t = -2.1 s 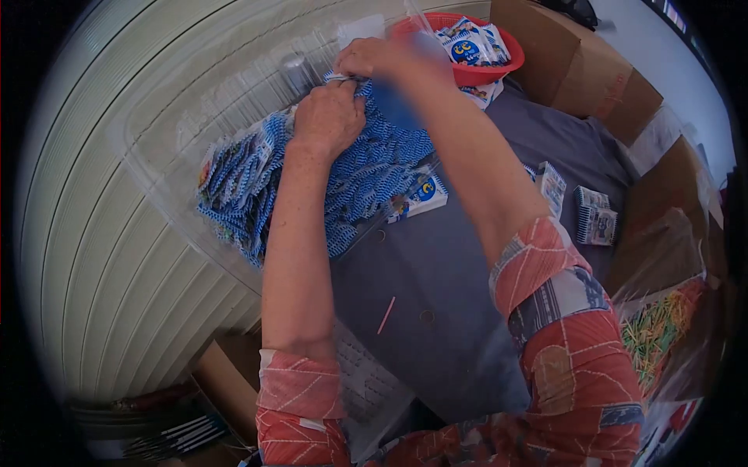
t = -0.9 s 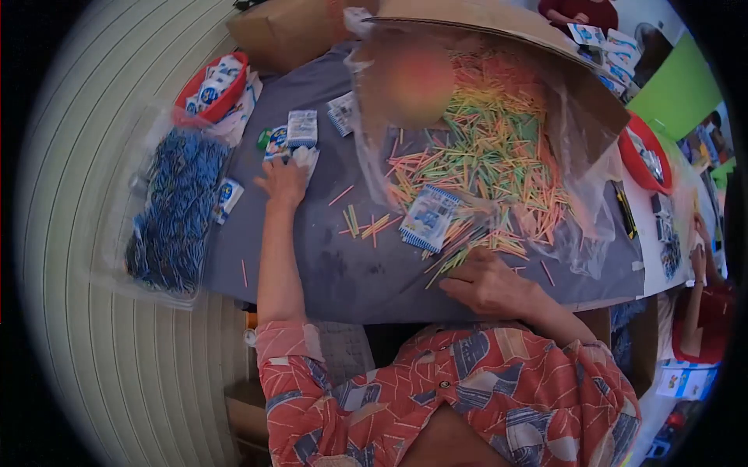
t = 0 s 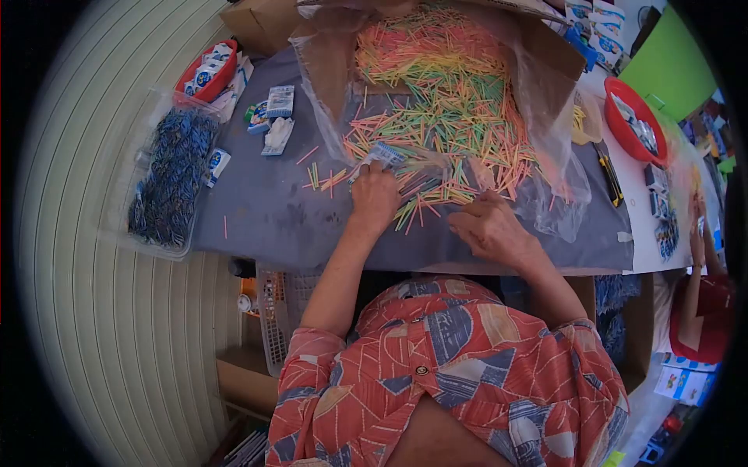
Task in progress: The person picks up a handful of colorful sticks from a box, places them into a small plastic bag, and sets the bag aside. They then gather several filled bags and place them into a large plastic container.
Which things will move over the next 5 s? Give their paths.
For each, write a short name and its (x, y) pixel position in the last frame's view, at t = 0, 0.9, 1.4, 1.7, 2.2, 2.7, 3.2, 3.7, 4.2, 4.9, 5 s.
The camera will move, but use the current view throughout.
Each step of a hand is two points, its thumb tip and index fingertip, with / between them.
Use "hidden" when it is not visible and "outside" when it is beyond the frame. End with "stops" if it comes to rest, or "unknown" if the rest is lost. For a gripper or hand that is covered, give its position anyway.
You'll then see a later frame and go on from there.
small blue and white plastic bag: (383, 158) (376, 161) (378, 166) (378, 166) (375, 165) (377, 165) (376, 160) (344, 186) (280, 213) stops
handful of colorful sticks: hidden hidden hidden hidden (393, 41) (421, 78) (389, 120) hidden hidden hidden hidden
left hand: (386, 184)/(383, 179) (385, 179)/(380, 168) (382, 186)/(379, 171) (381, 184)/(379, 170) (382, 184)/(380, 171) (375, 177)/(370, 171) (386, 161)/(378, 152) (327, 175)/(331, 168) (388, 186)/(381, 171) (384, 180)/(379, 166) (384, 179)/(380, 167)
right hand: (459, 226)/(454, 220) (361, 23)/(362, 11) (360, 10)/outside (380, 6)/outside (406, 20)/(390, 17) (405, 72)/(389, 87) (370, 114)/(353, 135) (359, 83)/(352, 86) (356, 38)/(355, 34) (351, 47)/(347, 39) (349, 34)/(345, 26)

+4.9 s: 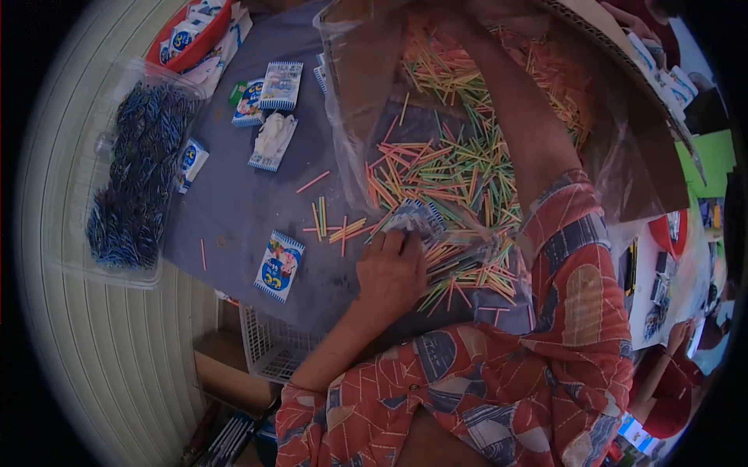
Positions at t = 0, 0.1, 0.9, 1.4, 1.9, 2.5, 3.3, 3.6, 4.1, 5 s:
small blue and white plastic bag: (413, 222) (415, 222) (409, 242) (417, 241) (291, 261) (282, 266) stops
small blue and white plastic bag: hidden hidden hidden hidden (406, 240) (409, 231) (412, 227) (411, 230) (410, 239) (422, 235)
handful of colorful sticks: hidden (433, 26) (490, 223) (436, 270) hidden hidden hidden hidden hidden hidden
handful of colorful sticks: hidden hidden hidden hidden hidden hidden (486, 81) (470, 103) (496, 170) (427, 265)
left hand: (419, 256)/(416, 236) (419, 256)/(417, 239) (408, 258)/(400, 249) (433, 257)/(428, 244) (293, 277)/(289, 265) (409, 270)/(407, 254) (414, 259)/(410, 254) (407, 260)/(407, 254) (401, 258)/(398, 257) (419, 275)/(417, 256)
right hand: (397, 28)/(392, 14) (400, 10)/outside (504, 167)/(445, 196) (453, 289)/(399, 227) (426, 39)/(430, 38) (411, 6)/(407, 2) (496, 65)/(488, 64) (464, 76)/(455, 85) (506, 148)/(471, 156) (430, 259)/(387, 218)

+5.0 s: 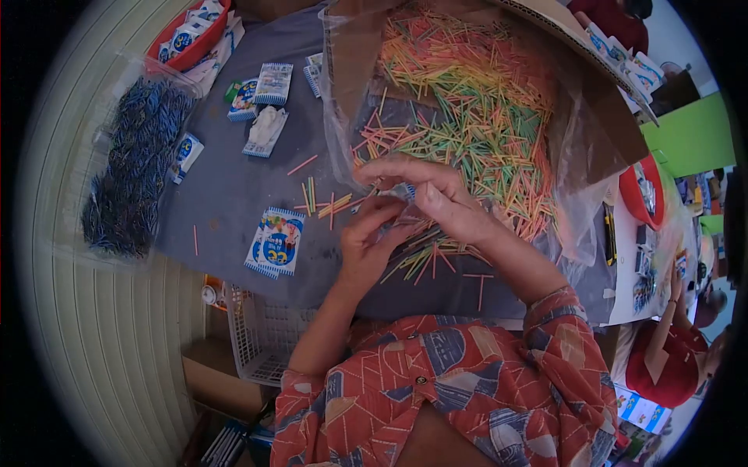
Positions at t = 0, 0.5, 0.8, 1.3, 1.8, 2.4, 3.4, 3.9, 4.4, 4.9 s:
small blue and white plastic bag: (403, 201) (288, 230) stops
small blue and white plastic bag: hidden (393, 202) (394, 198) (396, 197) (397, 206) (396, 205) (410, 199) (426, 195) (318, 240) (309, 248)
handful of colorful sticks: hidden hidden hidden (415, 24) (464, 128) (478, 183) (466, 184) hidden hidden hidden
left hand: (404, 230)/(400, 210) (361, 235)/(359, 212) (400, 237)/(401, 218) (399, 226)/(398, 218) (397, 238)/(398, 225) (404, 221)/(399, 217) (421, 214)/(420, 205) (419, 216)/(420, 203) (353, 232)/(347, 213) (401, 237)/(401, 219)
right hand: (410, 184)/(373, 160) (385, 9)/(381, 0) (376, 18)/(374, 10) (404, 7)/(399, 2) (454, 128)/(456, 133) (488, 162)/(461, 178) (455, 180)/(436, 195) (452, 197)/(412, 170) (405, 36)/(407, 32) (382, 19)/(384, 8)

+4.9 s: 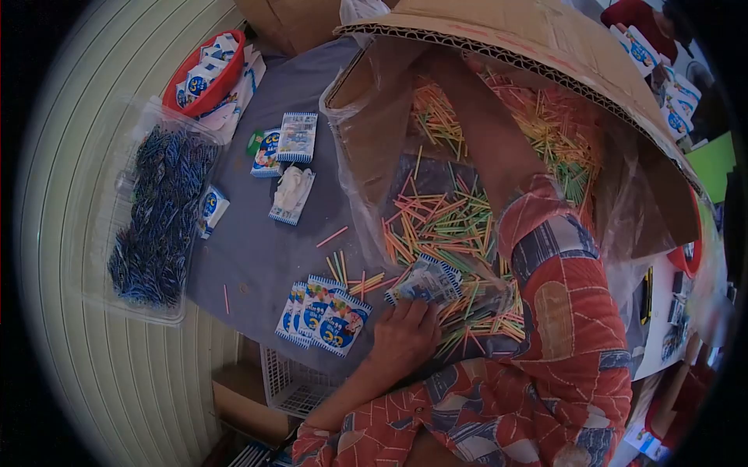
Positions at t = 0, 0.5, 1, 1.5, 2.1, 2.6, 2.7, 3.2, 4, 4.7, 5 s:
small blue and white plastic bag: (425, 284) (426, 286) (427, 280) (428, 277) (426, 291) (432, 288) (443, 287) (498, 284) (448, 300) (352, 327) (352, 327)
small blue and white plastic bag: hidden hidden hidden hidden hidden hidden hidden hidden (419, 298) (428, 276) (427, 284)
handful of colorful sticks: hidden (451, 63) (508, 149) (438, 60) (499, 218) (532, 337) (543, 349) (519, 322) hidden hidden hidden
left hand: (432, 323)/(434, 307) (432, 321)/(432, 311) (433, 311)/(429, 302) (431, 311)/(429, 303) (421, 309)/(415, 307) (434, 315)/(432, 307) (448, 315)/(446, 307) (488, 309)/(490, 294) (428, 332)/(428, 322) (436, 312)/(428, 296) (431, 319)/(429, 308)
right hand: (412, 56)/(414, 41) (440, 59)/(437, 52) (489, 132)/(461, 147) (434, 50)/(438, 32) (508, 177)/(449, 189) (569, 309)/(456, 306) (586, 330)/(479, 313) (543, 307)/(494, 265) (508, 236)/(497, 224) (395, 33)/(393, 32) (408, 39)/(402, 43)

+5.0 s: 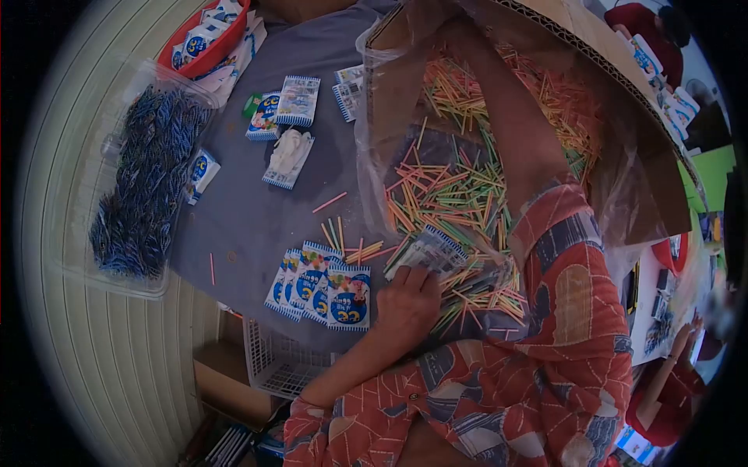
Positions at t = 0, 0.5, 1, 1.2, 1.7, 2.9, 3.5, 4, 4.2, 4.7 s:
small blue and white plastic bag: (430, 253) (433, 251) (432, 250) (429, 263) (426, 245) (470, 270) (484, 274) (466, 295) (433, 303) (340, 289)
handful of colorful sticks: hidden (499, 112) (541, 187) (534, 251) (520, 266) (512, 267) (514, 266) hidden hidden hidden
left hand: (433, 290)/(430, 279) (423, 288)/(424, 276) (414, 280)/(415, 274) (419, 286)/(416, 282) (411, 286)/(413, 279) (469, 296)/(466, 284) (474, 297)/(473, 284) (482, 313)/(488, 293) (430, 321)/(431, 308) (347, 293)/(339, 274)
right hand: (421, 14)/(413, 18) (483, 94)/(462, 96) (541, 160)/(512, 161) (540, 221)/(501, 228) (526, 240)/(488, 246) (510, 261)/(455, 264) (501, 273)/(464, 285) (486, 316)/(444, 283) (470, 275)/(436, 271) (440, 46)/(441, 37)

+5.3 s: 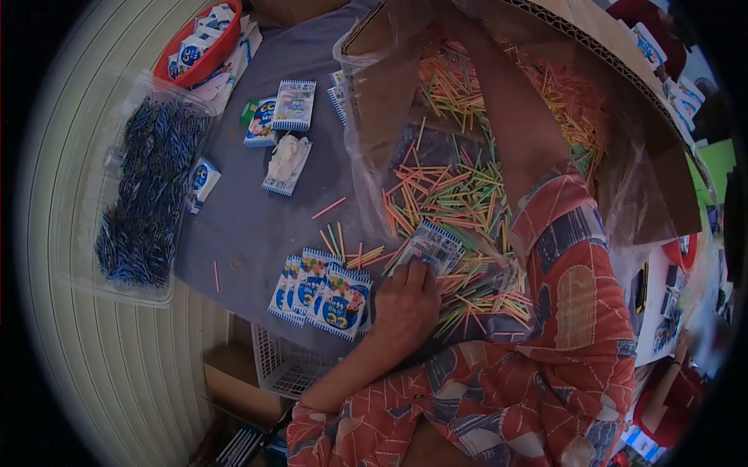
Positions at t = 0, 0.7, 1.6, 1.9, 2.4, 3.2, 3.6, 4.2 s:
small blue and white plastic bag: (430, 250) (435, 260) (429, 308) (454, 303) (431, 290) (468, 290) (444, 328) (354, 308)
handful of colorful sticks: hidden (546, 200) (513, 298) (536, 312) (523, 294) (477, 307) hidden hidden
left hand: (436, 289)/(428, 273) (426, 289)/(426, 282) (441, 296)/(436, 287) (433, 298)/(436, 287) (429, 292)/(420, 294) (468, 299)/(466, 278) (442, 326)/(446, 310) (359, 313)/(354, 295)
right hand: (424, 4)/(418, 12) (547, 170)/(510, 191) (510, 290)/(461, 275) (532, 305)/(494, 277) (534, 280)/(485, 263) (508, 321)/(453, 253) (441, 360)/(414, 312) (438, 51)/(441, 42)

